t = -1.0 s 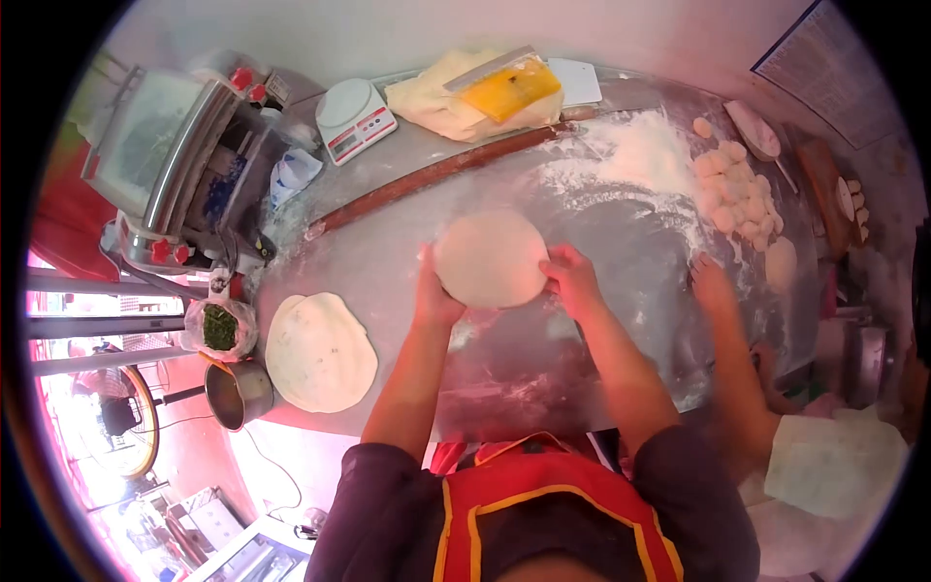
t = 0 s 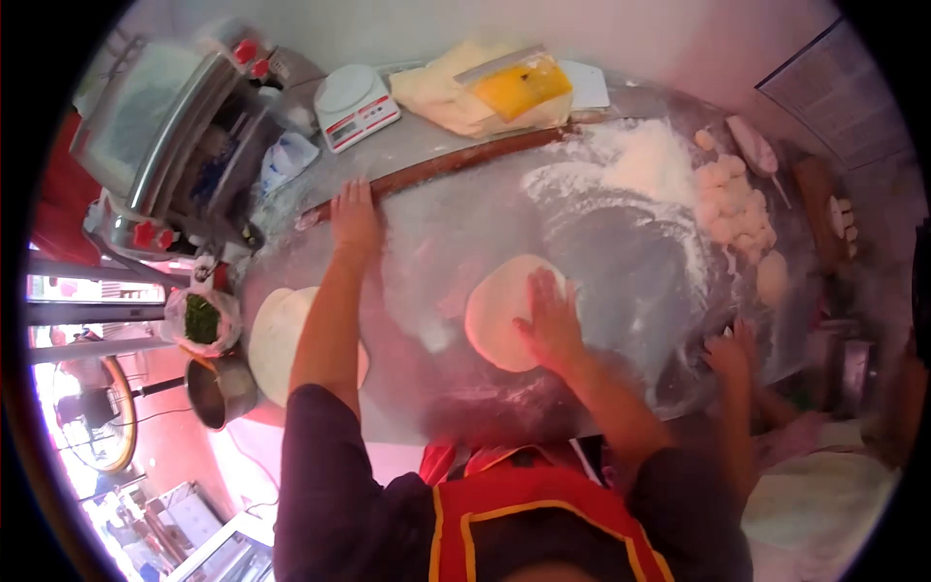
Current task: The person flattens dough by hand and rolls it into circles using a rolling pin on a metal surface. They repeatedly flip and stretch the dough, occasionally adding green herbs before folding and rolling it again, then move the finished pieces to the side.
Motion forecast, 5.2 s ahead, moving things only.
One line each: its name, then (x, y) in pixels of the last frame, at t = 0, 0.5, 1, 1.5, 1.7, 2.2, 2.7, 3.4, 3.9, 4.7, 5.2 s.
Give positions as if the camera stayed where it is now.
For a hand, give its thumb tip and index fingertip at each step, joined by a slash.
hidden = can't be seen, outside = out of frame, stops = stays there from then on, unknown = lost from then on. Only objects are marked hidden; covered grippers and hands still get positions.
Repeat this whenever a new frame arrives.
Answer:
round flat dough sheet: (516, 311) (525, 301) (525, 301) (525, 301) (525, 301) (525, 301) (525, 297) (453, 321) (480, 286) (513, 298) (513, 298)
long wooden rolling pin: (436, 166) (479, 289) (507, 265) (501, 301) (494, 322) (508, 283) (482, 376) (472, 439) (474, 431) (525, 251) (515, 318)
left hand: (368, 206)/(361, 183) (384, 301)/(383, 286) (452, 230)/(437, 193) (443, 277)/(434, 245) (442, 298)/(432, 255) (468, 220)/(454, 182) (422, 390)/(421, 372) (444, 437)/(431, 422) (435, 433)/(431, 415) (463, 202)/(447, 168) (436, 289)/(421, 253)
right hand: (516, 324)/(535, 278) (575, 310)/(589, 270) (603, 247)/(623, 219) (601, 309)/(617, 280) (590, 333)/(610, 303) (607, 267)/(629, 239) (538, 263)/(545, 246) (484, 281)/(481, 268) (510, 312)/(513, 305) (603, 201)/(619, 175) (596, 289)/(610, 260)

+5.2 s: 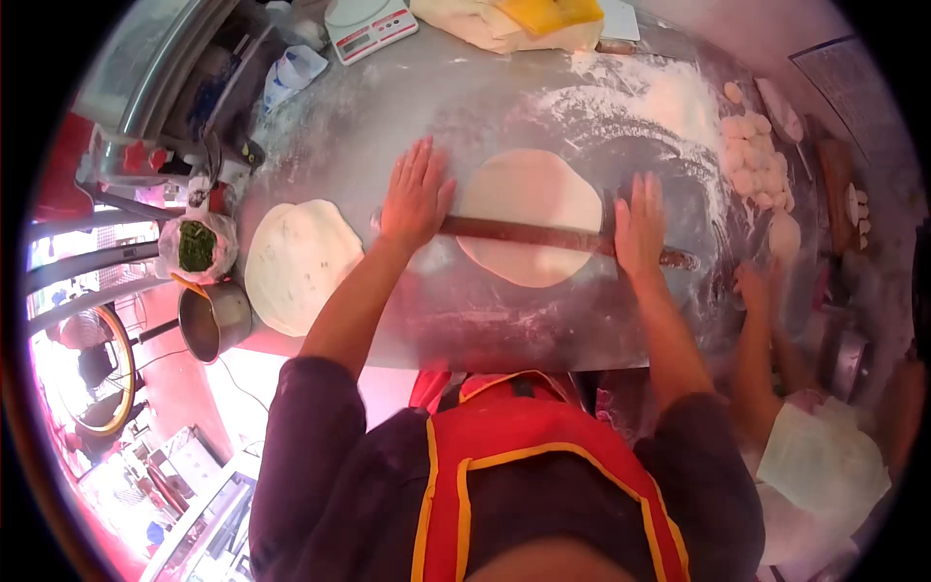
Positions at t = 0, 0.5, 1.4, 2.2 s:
round flat dough sheet: (529, 217) (529, 217) (529, 217) (370, 267)
long wooden rolling pin: (534, 234) (511, 297) (462, 220) (346, 175)
left hand: (450, 199)/(436, 161) (410, 356)/(400, 332) (405, 343)/(390, 333) (346, 260)/(377, 222)
right hand: (618, 215)/(635, 187) (582, 283)/(579, 246) (602, 244)/(621, 221) (363, 359)/(355, 354)

